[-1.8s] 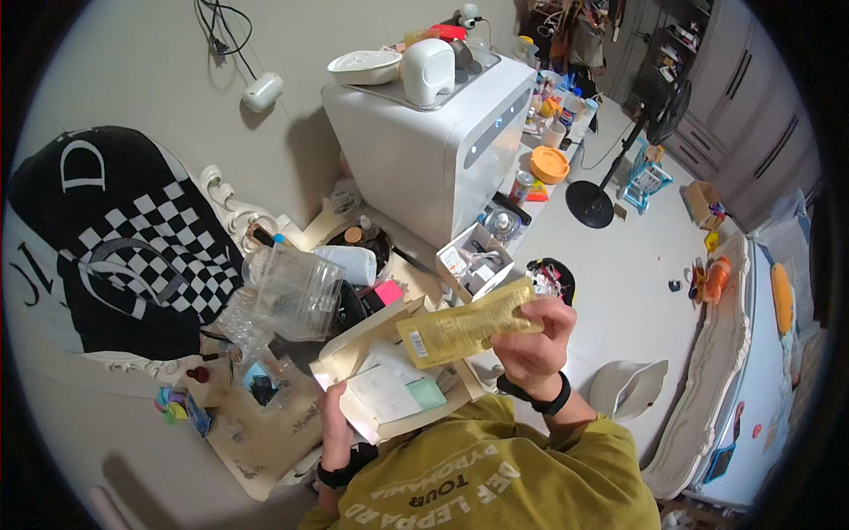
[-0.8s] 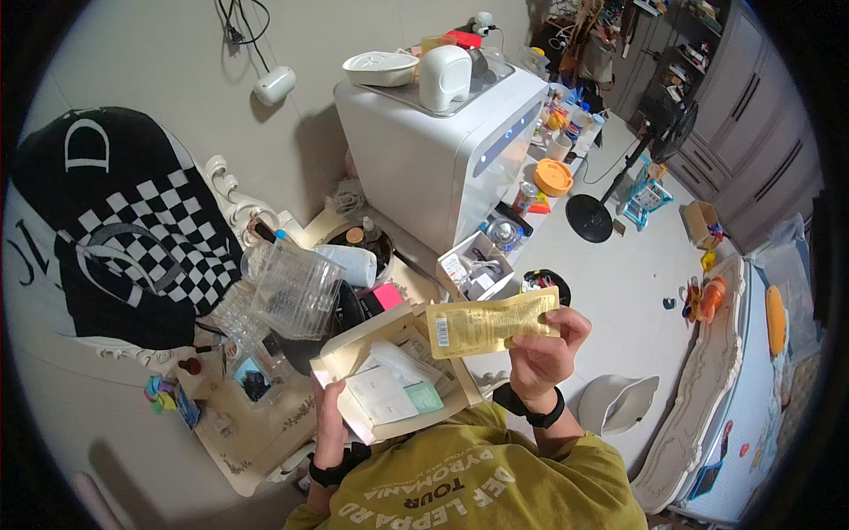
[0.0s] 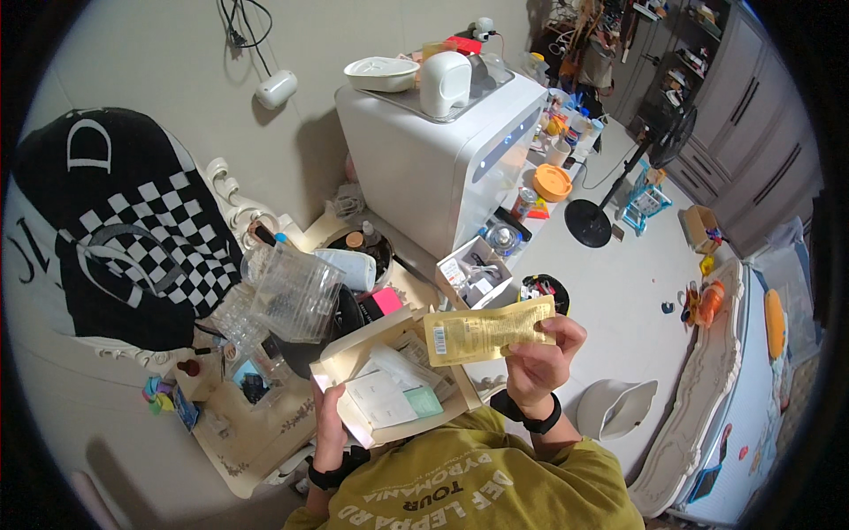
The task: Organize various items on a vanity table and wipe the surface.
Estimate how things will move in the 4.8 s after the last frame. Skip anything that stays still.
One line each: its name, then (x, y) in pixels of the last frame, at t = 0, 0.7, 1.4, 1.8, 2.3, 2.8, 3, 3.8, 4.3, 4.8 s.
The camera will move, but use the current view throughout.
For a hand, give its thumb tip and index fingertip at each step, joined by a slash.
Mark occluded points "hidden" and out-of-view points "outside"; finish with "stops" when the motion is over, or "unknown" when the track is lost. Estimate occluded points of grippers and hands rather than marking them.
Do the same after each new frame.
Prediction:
gold foil sachet: (488, 331) (471, 370) (475, 376) (475, 378) (478, 379) (478, 380) (480, 380) (480, 377) (477, 377) (473, 374)
right hand: (503, 347)/(513, 350) (501, 357)/(499, 362) (502, 361)/(502, 371) (503, 362)/(503, 371) (508, 364)/(505, 373) (509, 365)/(506, 374) (509, 364)/(507, 373) (509, 361)/(507, 369) (507, 360)/(505, 369) (501, 360)/(501, 367)

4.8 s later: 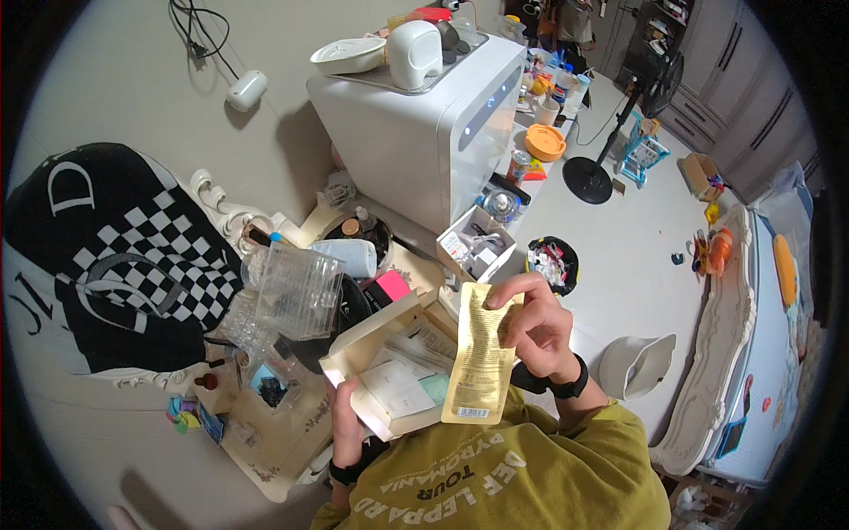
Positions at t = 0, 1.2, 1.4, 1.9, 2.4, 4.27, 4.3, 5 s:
gold foil sachet: (482, 354) (442, 376) (451, 371) (469, 348) (475, 338) hidden hidden hidden
cream cardboard box: (397, 366) (426, 346) (434, 340) (451, 328) (453, 321) (573, 269) (573, 269) hidden
left hand: (349, 380)/(349, 362) (386, 355)/(369, 336) (396, 344)/(383, 327) (415, 324)/(402, 304) (421, 312)/(406, 295) (465, 319)/(465, 305) (463, 318)/(464, 304) (329, 438)/(319, 428)
right hand: (509, 335)/(510, 343) (473, 328)/(461, 312) (493, 319)/(484, 308) (514, 293)/(509, 283) (511, 281)/(510, 276) (578, 301)/(592, 303) (577, 307)/(590, 306) (409, 374)/(403, 374)

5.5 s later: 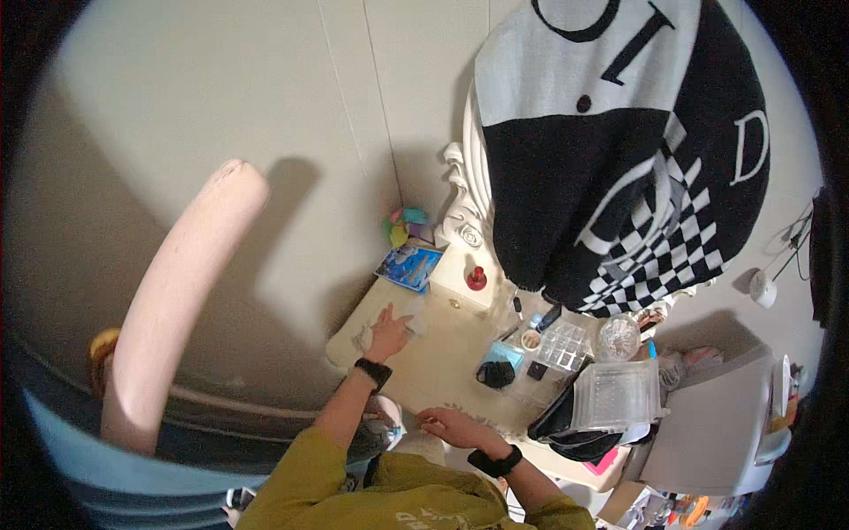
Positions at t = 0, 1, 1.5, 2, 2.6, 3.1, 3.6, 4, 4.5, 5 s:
blue cartoon booklet: (410, 265) (380, 257) (351, 306) (341, 311) (340, 313) (341, 319) (326, 302) (319, 301) (326, 297) (329, 299)
white wet wipe: (409, 319) (410, 319) (434, 285) (431, 270) (433, 251) (411, 247) (383, 290) (363, 337) (413, 327) (427, 337)
left hand: (408, 334)/(409, 316) (365, 278)/(358, 270) (329, 325)/(322, 324) (318, 332)/(310, 330) (319, 331)/(311, 333) (318, 339)/(311, 338) (307, 324)/(295, 319) (300, 322)/(289, 317) (304, 314)/(296, 311) (307, 315)/(297, 312)
right hand: (425, 430)/(419, 420) (402, 330)/(406, 317) (408, 286)/(432, 273) (413, 277)/(426, 263) (415, 261)/(426, 244) (407, 266)/(405, 247) (392, 302)/(380, 284) (366, 350)/(359, 336) (415, 326)/(413, 315) (430, 337)/(430, 330)

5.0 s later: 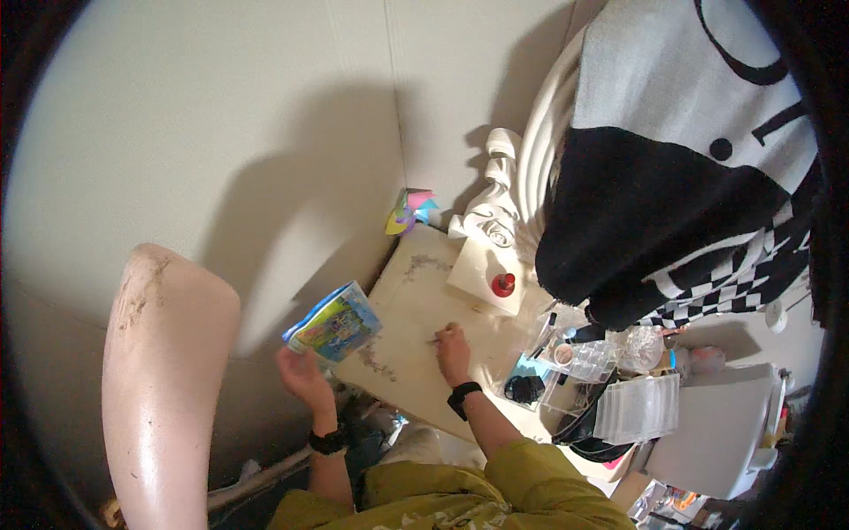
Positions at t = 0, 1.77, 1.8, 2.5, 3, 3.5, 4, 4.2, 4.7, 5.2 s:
blue cartoon booklet: (333, 325) (325, 334) (332, 331) (326, 331) (324, 332) (317, 323) (321, 317) (317, 313) (328, 325) (313, 320)
white wet wipe: (439, 338) (433, 256) (444, 253) (428, 229) (406, 244) (377, 281) (364, 347) (380, 374) (386, 283) (372, 363)
left hand: (309, 349)/(297, 345) (311, 354)/(298, 351) (307, 357)/(294, 354) (301, 355)/(288, 351) (299, 355)/(285, 352) (297, 350)/(283, 346) (299, 340)/(287, 337) (296, 338)/(282, 333) (298, 353)/(284, 354) (287, 353)/(273, 353)
right hand: (444, 341)/(444, 333) (427, 271)/(436, 253) (422, 268)/(433, 248) (420, 243)/(425, 239) (407, 254)/(404, 237) (387, 296)/(374, 286) (380, 355)/(361, 351) (394, 378)/(378, 378) (401, 300)/(394, 287) (384, 368)/(369, 368)

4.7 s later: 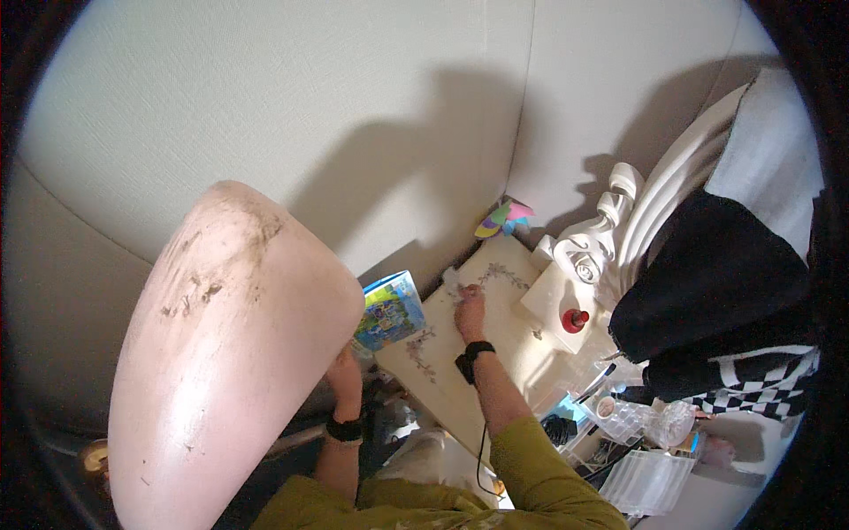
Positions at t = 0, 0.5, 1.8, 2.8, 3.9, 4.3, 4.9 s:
blue cartoon booklet: (389, 311) (376, 303) (368, 328) (376, 347) (379, 357) (389, 362) (386, 368)
white wet wipe: (454, 282) (415, 358) (478, 361) (438, 289) (438, 286) (448, 275) (447, 288)
left hand: (348, 331)/(333, 327) (337, 328)/(322, 324) (335, 346)/(321, 341) (333, 365)/(317, 359) (323, 372)/(309, 368) (323, 380)/(308, 374) (330, 384)/(311, 374)
right hand: (464, 303)/(460, 288) (425, 366)/(410, 362) (486, 368)/(481, 355) (445, 301)/(447, 294) (450, 293)/(450, 287) (450, 284)/(450, 280) (451, 292)/(449, 283)

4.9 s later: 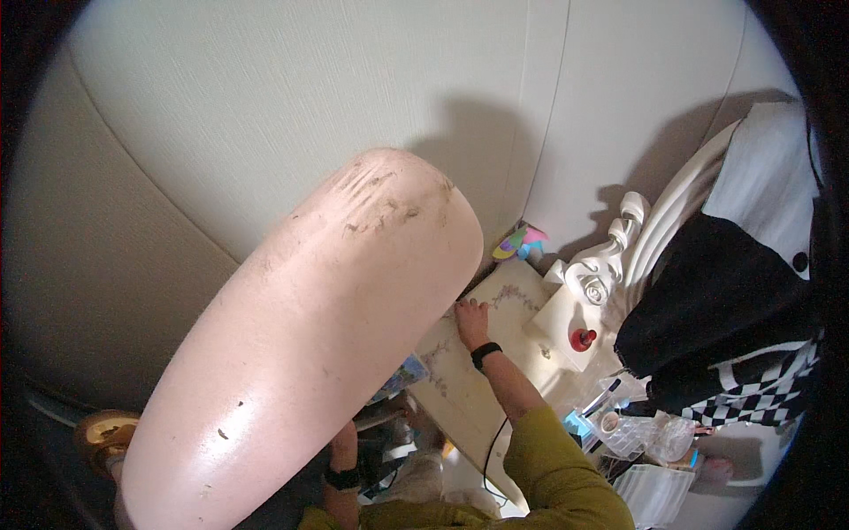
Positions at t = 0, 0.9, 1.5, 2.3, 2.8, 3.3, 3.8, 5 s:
blue cartoon booklet: (403, 376) (375, 355) (382, 363) (378, 357) (417, 359) (425, 363) (454, 372) (498, 431)
white wet wipe: (459, 307) (457, 407) (464, 391) (399, 390) (466, 453) (477, 418) (473, 453) outside
left hand: (346, 389)/(327, 378) (340, 372)/(323, 361) (347, 378)/(333, 366) (344, 372)/(329, 358) (377, 366)/(367, 355) (386, 369)/(373, 355) (411, 374)/(404, 362) (484, 418)/(482, 407)
right hand: (463, 311)/(461, 303) (461, 411)/(456, 410) (469, 396)/(462, 389) (419, 381)/(410, 372) (487, 452)/(480, 455) (486, 421)/(480, 413) (492, 455)/(485, 454) outside

